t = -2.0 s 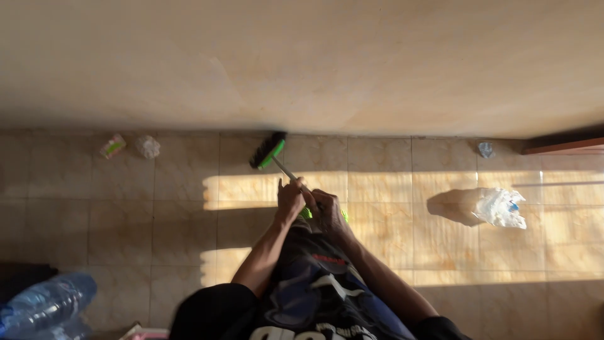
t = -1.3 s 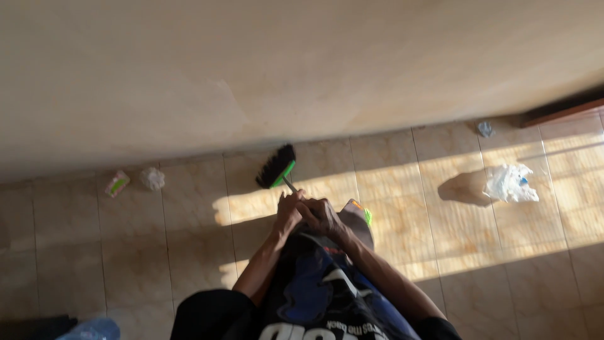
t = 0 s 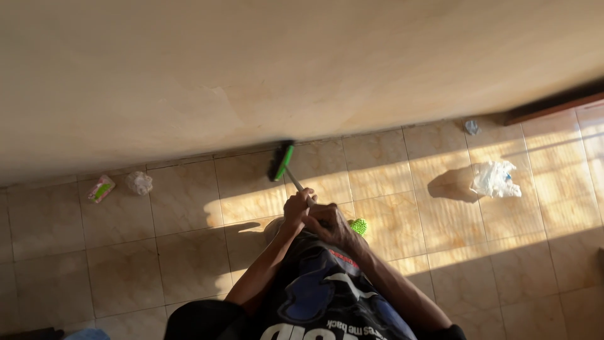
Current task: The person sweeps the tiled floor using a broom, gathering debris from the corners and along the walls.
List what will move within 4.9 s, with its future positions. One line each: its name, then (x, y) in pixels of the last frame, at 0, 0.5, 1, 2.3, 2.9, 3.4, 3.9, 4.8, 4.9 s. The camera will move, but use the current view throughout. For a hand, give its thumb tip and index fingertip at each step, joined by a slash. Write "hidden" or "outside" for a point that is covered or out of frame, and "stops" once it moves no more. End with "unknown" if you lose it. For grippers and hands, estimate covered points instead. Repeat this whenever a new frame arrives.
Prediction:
green broom with black bristles: (286, 167) (283, 179) (284, 172) (315, 171) (298, 169) (292, 174) (309, 177) (264, 179) (261, 181)
left hand: (316, 200)/(313, 194) (310, 199)/(307, 192) (314, 196)/(306, 191) (318, 199)/(320, 192) (316, 193)/(306, 189) (324, 206)/(314, 204) (332, 206)/(324, 204) (316, 201)/(310, 204) (317, 201)/(312, 202)
right hand: (305, 218)/(314, 225) (319, 215)/(313, 202) (319, 212)/(314, 200) (296, 216)/(301, 227) (297, 214)/(301, 221) (324, 224)/(328, 235) (321, 221)/(328, 232) (331, 209)/(329, 222) (331, 207)/(331, 219)

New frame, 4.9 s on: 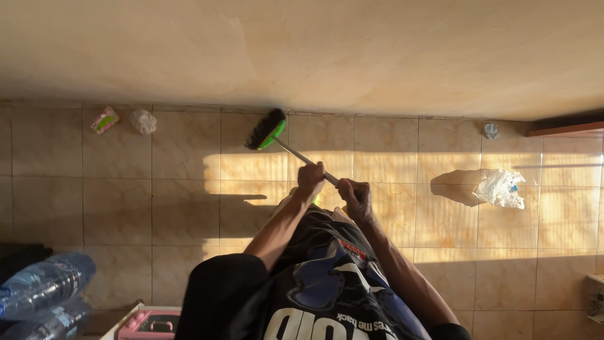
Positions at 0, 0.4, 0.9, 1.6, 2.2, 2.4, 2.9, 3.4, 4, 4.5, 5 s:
green broom with black bristles: (274, 137) (297, 140) (313, 139) (262, 135) (278, 138) (273, 139) (319, 145) (307, 122) (276, 135) (338, 138) (359, 143)
left hand: (325, 172)/(320, 171) (328, 181)/(322, 175) (343, 181)/(336, 179) (316, 167)/(304, 161) (315, 171)/(308, 168) (297, 174)/(291, 166) (329, 183)/(322, 169) (316, 158)/(311, 146) (318, 165)/(305, 157) (364, 182)/(355, 166) (378, 190)/(369, 179)
right hand: (343, 180)/(338, 193) (334, 197)/(331, 207) (332, 194)/(340, 206) (315, 172)/(318, 186) (321, 174)/(312, 182) (288, 181)/(285, 188) (310, 186)/(309, 193) (280, 182)/(284, 163) (331, 166)/(324, 187) (382, 198)/(376, 215) (391, 199)/(388, 213)

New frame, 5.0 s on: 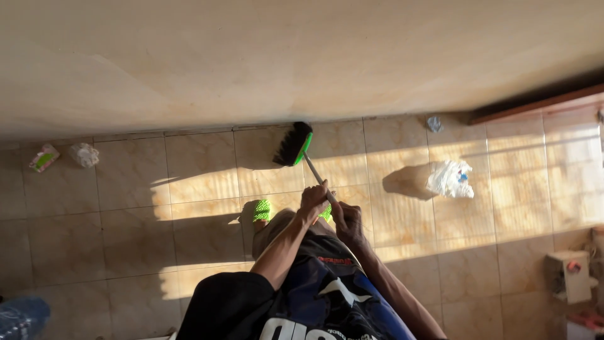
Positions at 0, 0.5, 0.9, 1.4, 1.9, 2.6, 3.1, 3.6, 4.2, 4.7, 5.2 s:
green broom with black bristles: (303, 152) (306, 153) (305, 148) (315, 148) (245, 161) (292, 147) (336, 151) (335, 144) (341, 139) (376, 143) (394, 148)
left hand: (334, 193)/(326, 183) (342, 191)/(332, 185) (318, 182)/(318, 182) (342, 186)/(335, 178) (293, 188)/(280, 178) (310, 189)/(305, 174) (341, 189)/(339, 176) (356, 190)/(350, 183) (355, 188)/(348, 184) (371, 188)/(366, 179) (374, 196)/(373, 183)
right hand: (336, 203)/(336, 217) (344, 199)/(348, 213) (329, 209)/(335, 221) (337, 200)/(347, 214) (299, 198)/(310, 211) (299, 196)/(305, 214) (332, 196)/(332, 205) (383, 197)/(371, 207) (371, 208)/(373, 217) (373, 208)/(375, 216) (371, 215)/(371, 223)

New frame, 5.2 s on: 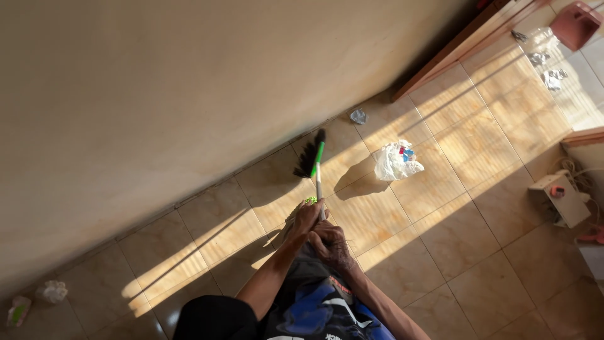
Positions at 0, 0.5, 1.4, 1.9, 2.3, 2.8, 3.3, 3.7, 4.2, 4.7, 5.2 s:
green broom with black bristles: (318, 161) (329, 168) (342, 159) (341, 154) (348, 145) (357, 151) (324, 165) (266, 209) (243, 232) (241, 215) (261, 199)
crumpled foil ball: (358, 116) (358, 116) (358, 116) (358, 116) (358, 116) (391, 132) (355, 122) stops
left hand: (331, 208)/(325, 196) (340, 199)/(337, 213) (351, 191)/(349, 204) (352, 199)/(349, 195) (369, 193)/(362, 178) (361, 203)/(353, 190) (338, 208)/(329, 198) (303, 228)/(296, 223) (297, 221)/(300, 228) (296, 206)/(297, 211) (309, 195)/(298, 194)
right hand: (313, 234)/(318, 241) (337, 219)/(338, 226) (350, 210)/(352, 222) (352, 209)/(355, 219) (374, 205)/(378, 218) (347, 231)/(354, 241) (312, 249)/(322, 251) (295, 280)/(284, 269) (301, 245)/(301, 245) (301, 226)/(314, 225) (313, 210)/(315, 216)

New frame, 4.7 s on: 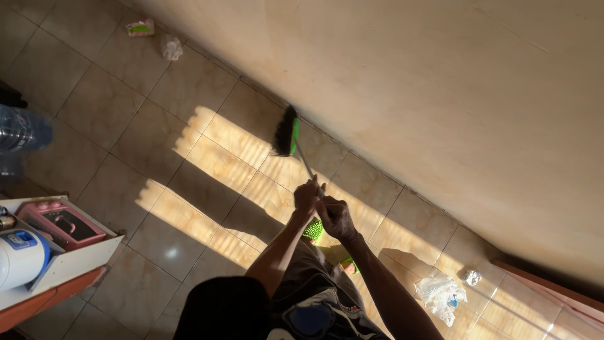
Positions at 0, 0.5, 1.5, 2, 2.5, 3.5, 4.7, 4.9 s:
green broom with black bristles: (295, 140) (320, 151) (252, 70) (321, 93) (329, 102) (343, 134) (298, 244) (323, 246)
left hand: (324, 184)/(318, 187) (340, 191)/(335, 181) (269, 130)/(264, 120) (293, 133)/(291, 130) (309, 137)/(297, 135) (308, 144)/(313, 149) (271, 239)/(279, 240) (274, 247)/(279, 241)
right hand: (319, 202)/(324, 213) (340, 207)/(335, 211) (250, 114)/(248, 128) (257, 105)/(255, 120) (284, 109)/(279, 117) (288, 123)/(279, 136) (275, 248)/(263, 240) (265, 253)/(249, 255)

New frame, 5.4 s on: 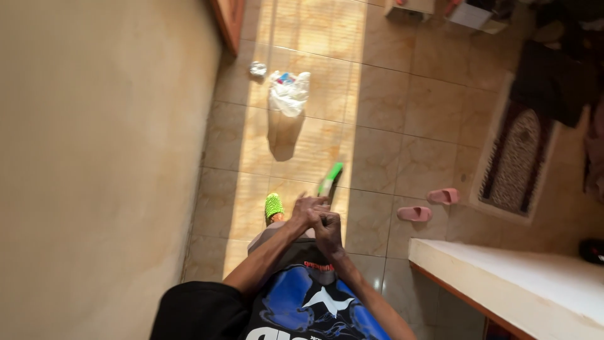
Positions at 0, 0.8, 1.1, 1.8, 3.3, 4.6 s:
green broom with black bristles: (329, 180) (346, 131) (366, 99) (369, 51) outside (267, 72)
left hand: (328, 209)/(325, 203) (369, 166)/(363, 164) (391, 143)/(384, 140) (395, 93)/(390, 88) (356, 40)/(337, 37) (299, 64)/(293, 72)
right hand: (311, 211)/(314, 226) (385, 175)/(391, 187) (409, 149)/(417, 166) (415, 80)/(418, 98) (390, 67)/(396, 70) (313, 64)/(305, 62)

